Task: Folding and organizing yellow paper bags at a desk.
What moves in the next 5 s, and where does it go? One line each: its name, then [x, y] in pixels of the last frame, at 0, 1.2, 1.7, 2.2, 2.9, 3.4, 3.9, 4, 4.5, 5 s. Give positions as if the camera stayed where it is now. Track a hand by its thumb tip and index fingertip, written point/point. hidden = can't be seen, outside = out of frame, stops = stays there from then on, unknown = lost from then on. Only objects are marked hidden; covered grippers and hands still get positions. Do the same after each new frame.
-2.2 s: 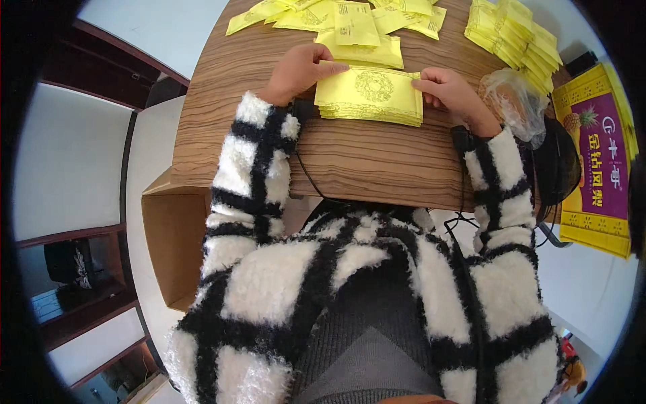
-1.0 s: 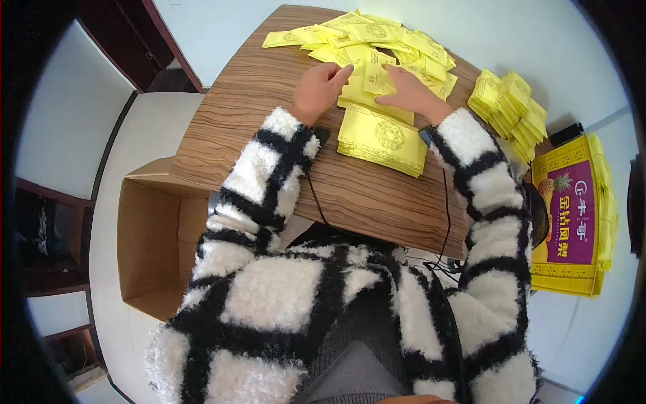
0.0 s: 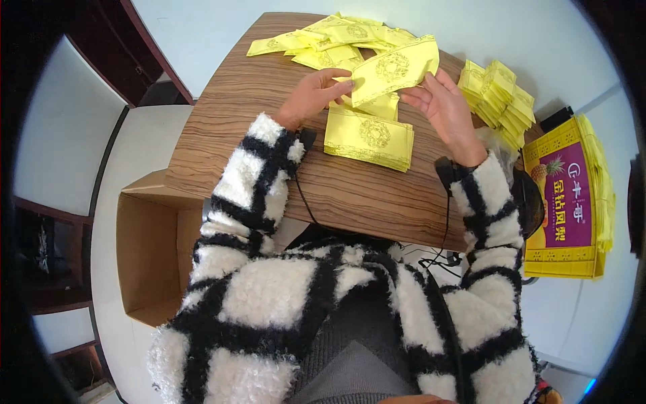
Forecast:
stack of yellow paper bags: [369, 139] [369, 139] [369, 139] [369, 139] [369, 139] [369, 139] [369, 139] [369, 139] [383, 145] [382, 144]
yellow paper bag: [394, 70] [377, 130] [380, 132] [391, 154] [381, 90] [376, 115] [373, 124] [376, 125] [383, 129] [382, 130]
left hand: [353, 86]/[349, 77] [348, 120]/[355, 105] [349, 114]/[349, 109] [387, 142]/[395, 128] [376, 88]/[375, 84] [351, 103]/[352, 82] [358, 126]/[359, 88] [366, 137]/[375, 90] [370, 149]/[387, 105] [371, 153]/[382, 107]
right hand: [431, 73]/[415, 65] [412, 126]/[411, 119] [418, 120]/[416, 109] [423, 127]/[419, 111] [419, 122]/[411, 113] [419, 122]/[415, 112] [415, 131]/[416, 114] [416, 129]/[419, 111] [406, 159]/[411, 111] [404, 158]/[407, 114]

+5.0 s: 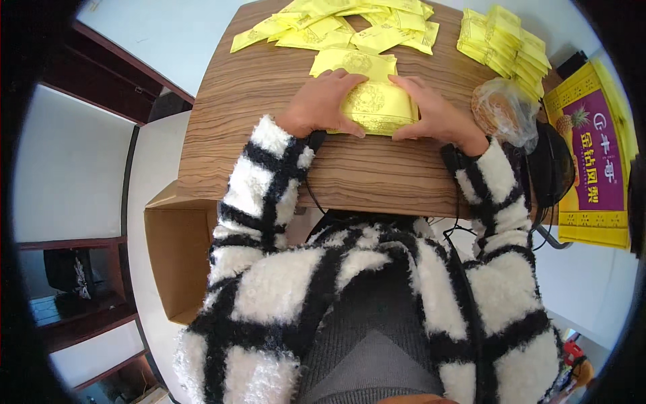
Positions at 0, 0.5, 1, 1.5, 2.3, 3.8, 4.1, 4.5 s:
yellow paper bag: [354, 64] [349, 64] [358, 46] [409, 18] [316, 57] [363, 96] stops
yellow paper bag: hidden hidden [378, 69] [392, 57] stops
left hand: [360, 129]/[363, 77] [323, 53]/[318, 47] [296, 39]/[309, 47] [306, 46]/[313, 53] [307, 57]/[311, 52] [338, 80]/[339, 64] [363, 98]/[362, 67] [367, 103]/[367, 71]
right hand: [399, 128]/[394, 79] [382, 71]/[383, 48] [390, 61]/[396, 54] [432, 38]/[439, 38] [363, 64]/[362, 68] [411, 105]/[420, 83] [384, 102]/[388, 63] [373, 112]/[378, 73]

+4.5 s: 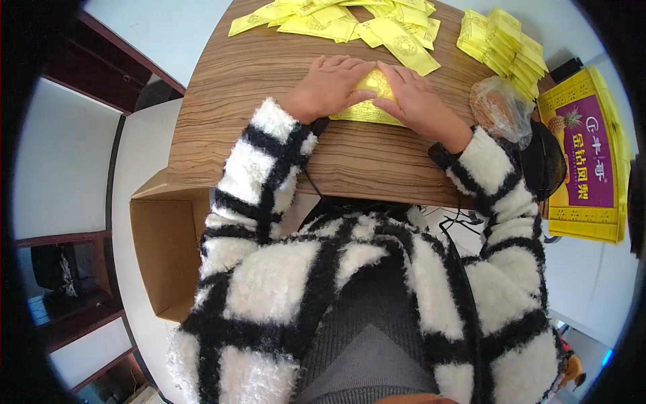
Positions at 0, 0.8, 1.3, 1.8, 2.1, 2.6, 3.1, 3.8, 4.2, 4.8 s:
yellow paper bag: [403, 45] [401, 46] [398, 35] [378, 75] [372, 82] [369, 81] [364, 90] [371, 86] stops
left hand: [372, 95]/[372, 63] [343, 51]/[343, 38] [334, 55]/[328, 38] [342, 55]/[340, 41] [340, 63]/[341, 55] [366, 94]/[362, 48] [358, 121]/[365, 56] [360, 119]/[366, 57] [380, 108]/[372, 47] [365, 60]/[353, 33]
right hand: [378, 104]/[383, 65] [412, 60]/[425, 48] [419, 44]/[425, 35] [399, 64]/[398, 54] [396, 80]/[402, 62] [374, 106]/[378, 56] [371, 121]/[373, 64] [378, 97]/[380, 51] [424, 55]/[430, 49] [438, 59]/[437, 55]

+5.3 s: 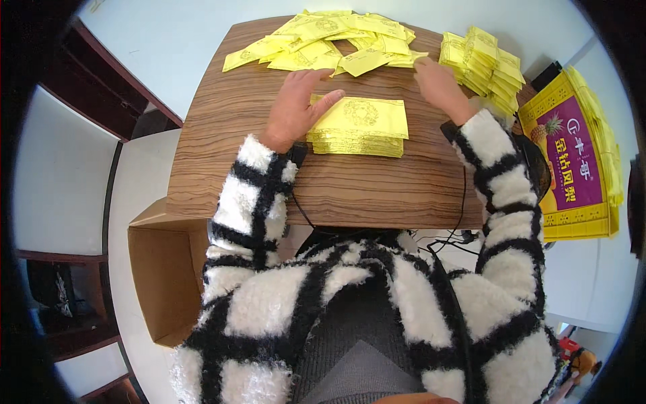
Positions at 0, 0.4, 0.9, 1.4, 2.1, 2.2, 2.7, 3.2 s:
stack of yellow paper bags: [359, 133] [359, 133] [359, 133] [359, 133] [359, 133] [359, 133] [374, 129] [379, 126]
yellow paper bag: [407, 60] [388, 59] [318, 58] [338, 91] [357, 116] [366, 115] [411, 114] [427, 120]
right hand: [421, 75]/[420, 73] [423, 52]/[413, 42] [383, 61]/[358, 46] [381, 79]/[373, 65] [398, 112]/[399, 100] [404, 112]/[406, 96] [427, 119]/[429, 96] [447, 110]/[449, 93]

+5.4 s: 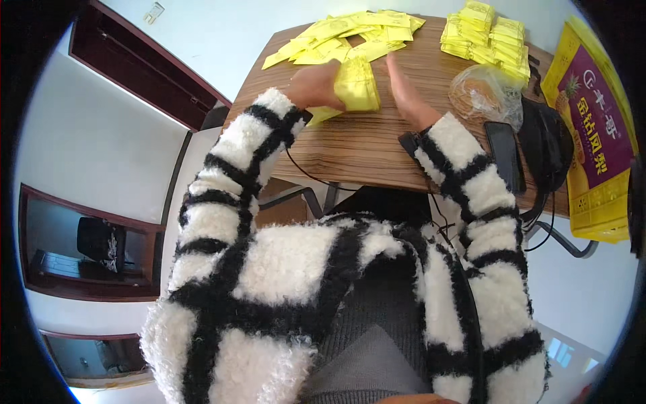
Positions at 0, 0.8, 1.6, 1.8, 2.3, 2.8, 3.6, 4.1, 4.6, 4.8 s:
stack of yellow paper bags: [353, 89] [329, 63] [337, 62] [340, 62] [335, 64] [342, 66] [346, 68] [358, 63] [356, 65] [358, 69]
left hand: [343, 107]/[340, 69] [311, 56]/[326, 53] [298, 50]/[339, 41] unknown
right hand: [386, 54]/[375, 63] [377, 50]/[368, 55] [343, 52]/[346, 42] [346, 51]/[348, 40] [342, 48]/[346, 37] [349, 46]/[349, 42] [361, 44]/[363, 41] [379, 42]/[380, 39] [376, 42]/[378, 39] [369, 45]/[369, 41]

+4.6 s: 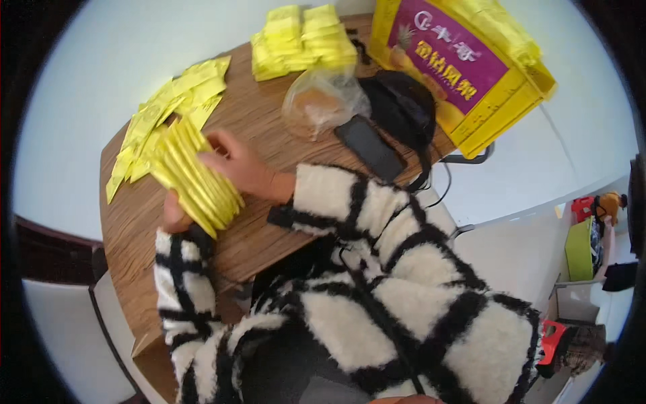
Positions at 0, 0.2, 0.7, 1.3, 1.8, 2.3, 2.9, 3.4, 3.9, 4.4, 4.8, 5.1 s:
stack of yellow paper bags: [197, 174] [194, 181] [180, 196] [178, 203] [177, 206] [176, 205] [174, 210] [172, 227] [172, 233] [171, 233] [175, 238] [176, 229]
left hand: [176, 186]/[197, 161] [178, 187]/[196, 165] [157, 209]/[183, 177] [153, 214]/[179, 178] [154, 219]/[177, 182] [155, 219]/[177, 182] [153, 223]/[176, 188] [157, 237]/[173, 208] [157, 244]/[173, 214] [155, 248]/[171, 214] [160, 250]/[174, 217] [158, 242]/[177, 207]
right hand: [203, 153]/[203, 144] [198, 162]/[196, 152] [185, 176]/[182, 168] [186, 174]/[181, 172] [180, 187]/[179, 175] [182, 181]/[178, 173] [180, 181]/[174, 179] [175, 204]/[173, 205] [173, 212]/[172, 209] [177, 211]/[178, 212] [178, 217]/[180, 218] [180, 203]/[180, 203]

